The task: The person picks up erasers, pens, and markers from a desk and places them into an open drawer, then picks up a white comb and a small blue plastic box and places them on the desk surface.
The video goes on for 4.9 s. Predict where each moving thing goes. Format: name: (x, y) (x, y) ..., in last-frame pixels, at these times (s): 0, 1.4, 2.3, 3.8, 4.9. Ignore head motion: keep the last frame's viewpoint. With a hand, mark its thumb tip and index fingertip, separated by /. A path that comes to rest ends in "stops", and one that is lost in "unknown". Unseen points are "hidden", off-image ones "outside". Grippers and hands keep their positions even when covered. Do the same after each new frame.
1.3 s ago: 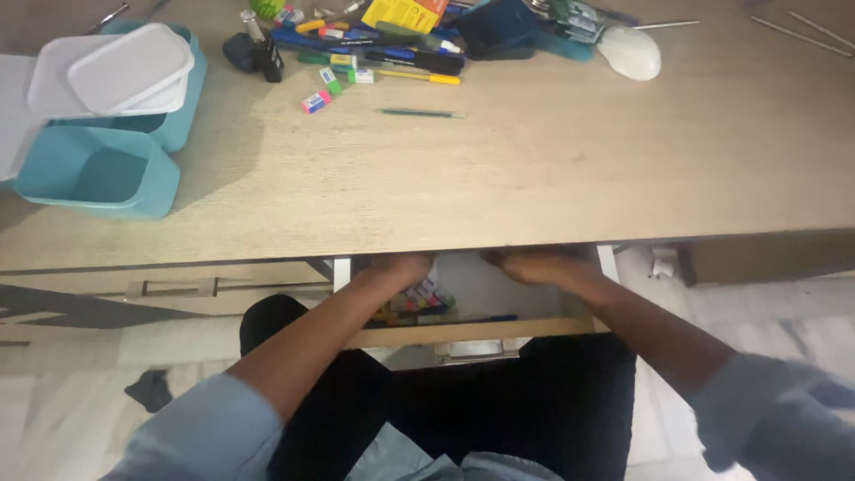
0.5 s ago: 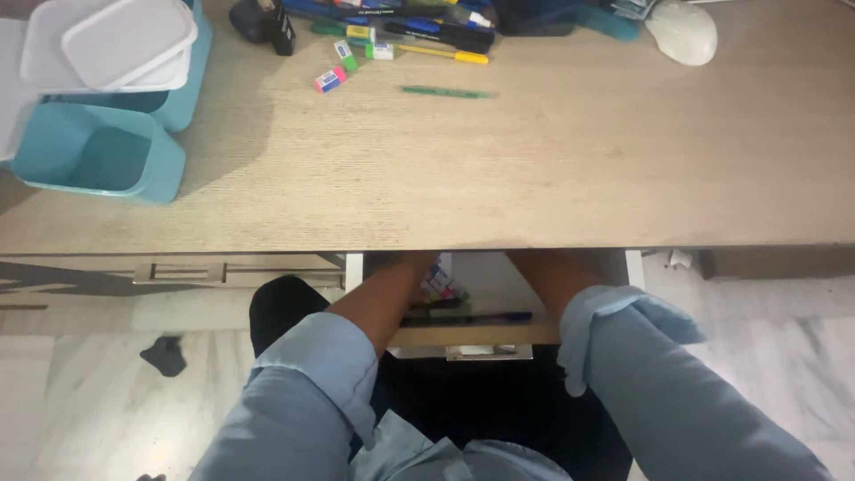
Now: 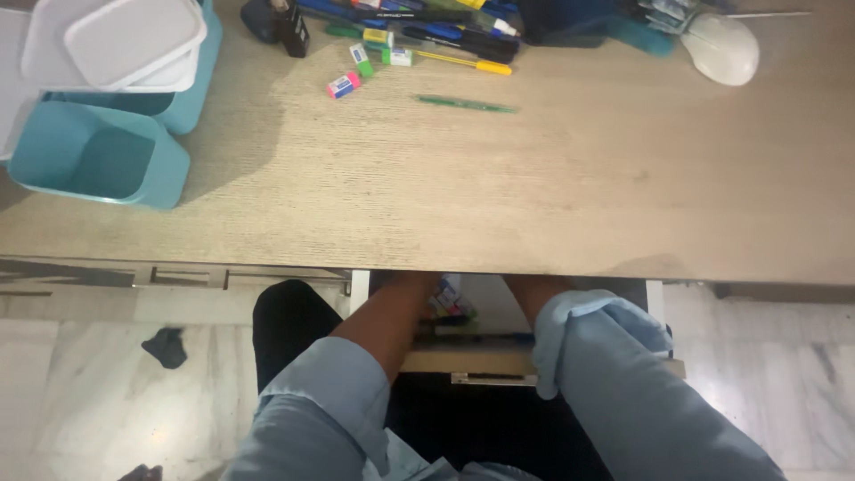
blue eraser: hidden hidden hidden (400, 190) (319, 54)
blue eraser: hidden hidden hidden (444, 219) (358, 57)
left hand: (463, 209)/(451, 191) (411, 215)/(404, 221) (410, 274)/(418, 249) (392, 206)/(411, 174) (324, 74)/(319, 49)
right hand: (475, 210)/(496, 178) (425, 194)/(433, 172) (459, 340)/(429, 310) (456, 229)/(451, 215) (375, 80)/(376, 46)

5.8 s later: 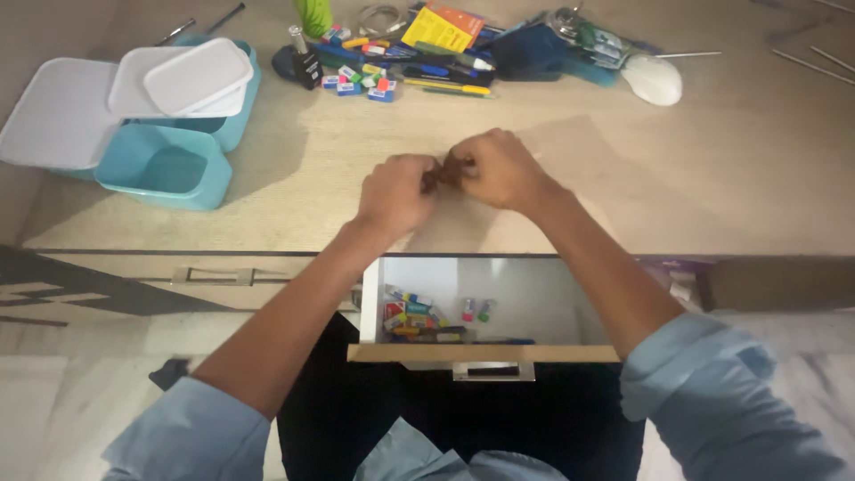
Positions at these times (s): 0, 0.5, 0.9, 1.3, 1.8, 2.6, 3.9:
pen with yellow cap: hidden hidden hidden hidden hidden (463, 312) (475, 185)
pen with blue cap: hidden hidden hidden hidden hidden (478, 304) (482, 176)
left hand: (428, 188)/(438, 176) (463, 303)/(466, 296) (448, 315)/(455, 288) (429, 298)/(440, 294) (446, 314)/(451, 312) (448, 317)/(454, 309) (472, 167)/(471, 184)
right hand: (455, 178)/(453, 172) (478, 284)/(474, 275) (501, 330)/(476, 288) (474, 318)/(456, 300) (473, 312)/(473, 307) (472, 320)/(462, 309) (490, 203)/(486, 202)

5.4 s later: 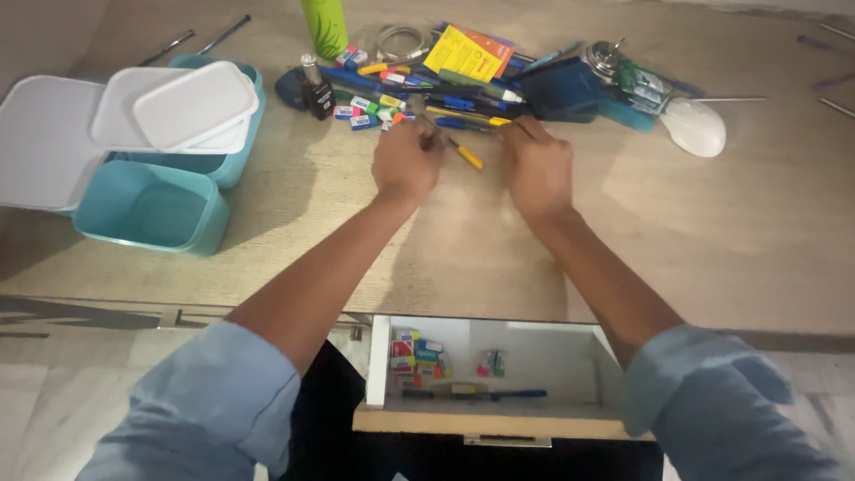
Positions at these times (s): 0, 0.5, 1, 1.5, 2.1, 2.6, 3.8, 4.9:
white comb: hidden hidden hidden (496, 373) (503, 364) (523, 347) (478, 122) (469, 120)
left hand: (444, 137)/(435, 144) (472, 285)/(472, 279) (457, 363)/(467, 357) (471, 376)/(473, 360) (475, 378)/(495, 355) (500, 367)/(495, 354) (440, 138)/(422, 120) (457, 344)/(471, 317)
right hand: (509, 142)/(501, 137) (521, 237)/(503, 228) (525, 375)/(510, 368) (521, 387)/(522, 370) (533, 360)/(519, 356) (562, 348)/(549, 341) (543, 120)/(570, 110) (496, 361)/(476, 324)

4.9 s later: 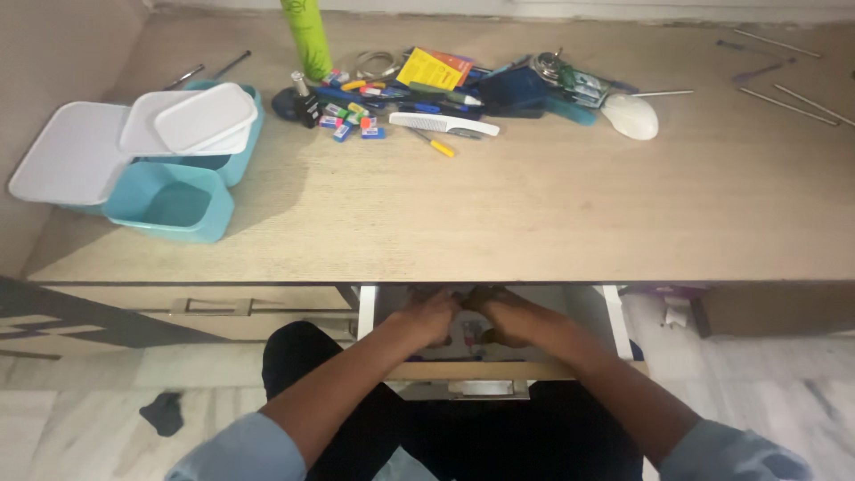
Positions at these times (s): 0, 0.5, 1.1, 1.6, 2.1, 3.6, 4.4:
bunch of yellow and blue erasers: hidden hidden hidden (456, 339) (431, 172) (410, 148) (410, 148)
bunch of pink and green erasers: (473, 334) (479, 338) (487, 326) (484, 328) (460, 171) (444, 135) (444, 135)
left hand: (444, 332)/(456, 308) (423, 327)/(428, 327) (441, 329)/(446, 324) (462, 337)/(465, 339) (428, 136)/(437, 151) (409, 88)/(411, 121) (465, 207)/(462, 209)
right hand: (478, 341)/(459, 309) (487, 355)/(473, 332) (489, 338)/(484, 324) (491, 343)/(484, 330) (467, 175)/(461, 160) (463, 145)/(453, 130) (482, 210)/(476, 204)

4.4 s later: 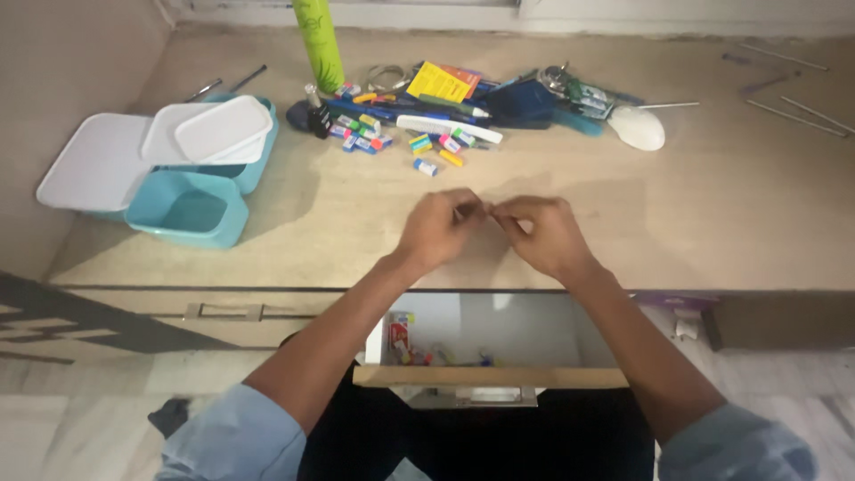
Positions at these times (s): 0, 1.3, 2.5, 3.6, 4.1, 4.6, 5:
bunch of yellow and blue erasers: (422, 154) (422, 154) (422, 154) (421, 130) stops
yellow eraser in sleeve: hidden hidden (462, 228) (432, 150) (427, 149) stops
yellow eraser in sleeve: hidden hidden (505, 248) (456, 150) (453, 149) stops
left hand: (485, 213)/(481, 215) (456, 347)/(460, 351) (460, 223)/(467, 218) (428, 157)/(433, 146) (439, 151)/(441, 147) (451, 252)/(458, 253) (436, 356)/(450, 349)
right hand: (501, 216)/(495, 210) (498, 371)/(485, 357) (514, 259)/(499, 243) (467, 159)/(461, 151) (463, 152)/(460, 150) (479, 255)/(475, 250) (483, 350)/(467, 348)

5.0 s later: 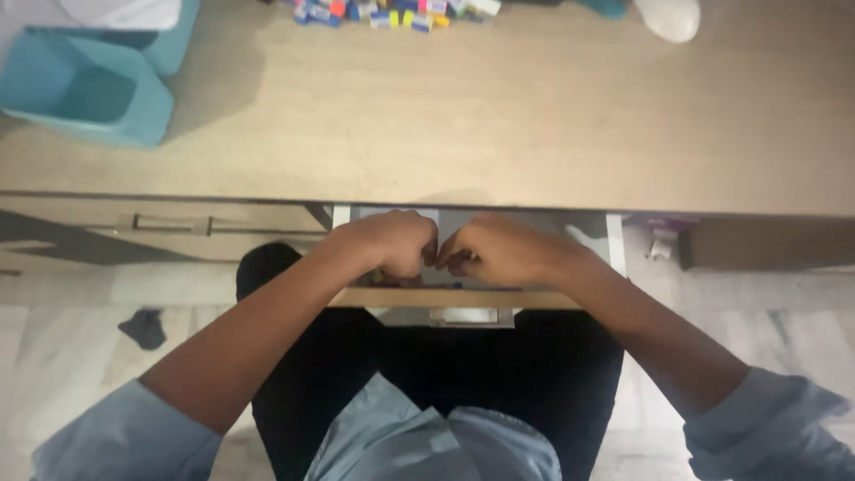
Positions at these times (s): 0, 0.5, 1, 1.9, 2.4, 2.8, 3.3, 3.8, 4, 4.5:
orange eraser in sleeve: hidden hidden hidden (478, 256) (431, 112) (396, 31) outside outside outside outside
slim gray pen: (431, 286) (431, 286) (451, 283) (503, 243) (470, 103) (433, 19) outside outside outside outside
left hand: (406, 274)/(422, 266) (417, 265)/(422, 263) (414, 271)/(419, 267) (477, 254)/(474, 260) (432, 115)/(428, 109) (391, 33)/(395, 13) outside outside outside (484, 105)/(495, 100)
right hand: (457, 269)/(440, 266) (438, 273)/(428, 271) (458, 285)/(450, 289) (541, 256)/(522, 250) (514, 115)/(511, 102) (465, 39)/(470, 27) outside outside outside (504, 86)/(504, 114)

